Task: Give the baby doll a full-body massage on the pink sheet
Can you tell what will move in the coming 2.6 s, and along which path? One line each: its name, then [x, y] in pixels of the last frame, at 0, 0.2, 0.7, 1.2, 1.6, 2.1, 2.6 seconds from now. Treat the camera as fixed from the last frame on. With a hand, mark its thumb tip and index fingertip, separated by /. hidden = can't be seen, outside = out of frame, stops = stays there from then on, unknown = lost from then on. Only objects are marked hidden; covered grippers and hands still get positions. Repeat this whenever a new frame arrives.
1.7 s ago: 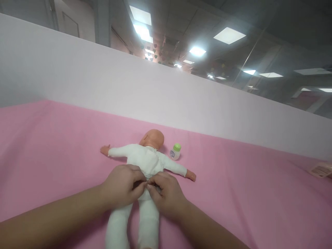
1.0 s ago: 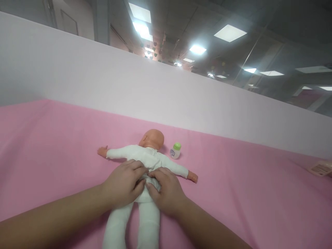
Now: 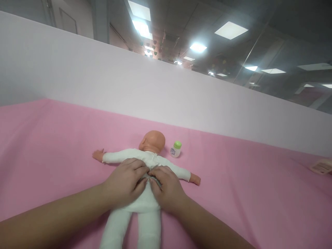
left hand: [145, 179]/[150, 176] [145, 179]/[151, 172] [145, 179]/[151, 170] [144, 180]/[151, 163] [143, 180]/[150, 159] [145, 175]/[147, 157] [138, 166]/[123, 175]
right hand: [152, 181]/[148, 178] [153, 180]/[149, 172] [153, 182]/[149, 167] [151, 182]/[151, 163] [151, 182]/[151, 161] [151, 177]/[151, 160] [155, 167]/[155, 162]

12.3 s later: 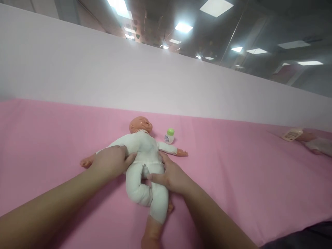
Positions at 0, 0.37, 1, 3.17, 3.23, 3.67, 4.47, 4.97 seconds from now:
baby doll with white cloth body: [144, 156] [141, 155] [139, 155] [138, 163] stops
left hand: [135, 154]/[125, 161] [143, 209]/[158, 202] unknown

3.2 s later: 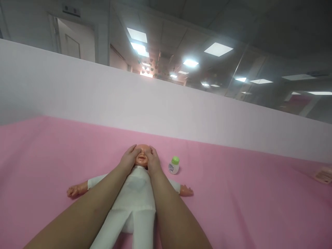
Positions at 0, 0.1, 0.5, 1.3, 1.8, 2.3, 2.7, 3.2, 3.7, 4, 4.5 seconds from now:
baby doll with white cloth body: [137, 194] [137, 195] [136, 194] [137, 194] [137, 193] [136, 202] stops
left hand: [139, 149]/[137, 145] [139, 149]/[137, 145] [140, 151]/[138, 144] [137, 150]/[137, 144] [138, 151]/[136, 146] [140, 155]/[138, 149] [141, 155]/[139, 148] [138, 153]/[138, 147] [143, 155]/[140, 148] [143, 154]/[142, 146] [140, 153]/[141, 146]

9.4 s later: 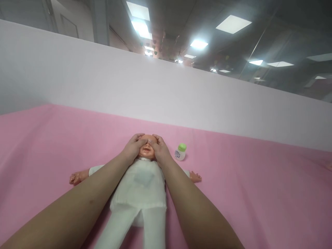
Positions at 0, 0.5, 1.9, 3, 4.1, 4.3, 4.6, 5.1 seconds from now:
baby doll with white cloth body: [142, 188] [142, 188] [145, 175] [145, 174] [144, 181] [145, 180] stops
left hand: [148, 141]/[145, 135] [145, 139]/[145, 135] [141, 142]/[142, 140] [144, 144]/[144, 139] [148, 146]/[148, 140] [149, 146]/[148, 142] [144, 142]/[146, 142] [148, 146]/[146, 144]
right hand: [149, 140]/[152, 135] [154, 141]/[153, 135] [156, 145]/[157, 140] [154, 145]/[157, 138] [152, 148]/[160, 138] [154, 146]/[161, 138] [157, 144]/[160, 137] [151, 147]/[160, 138]

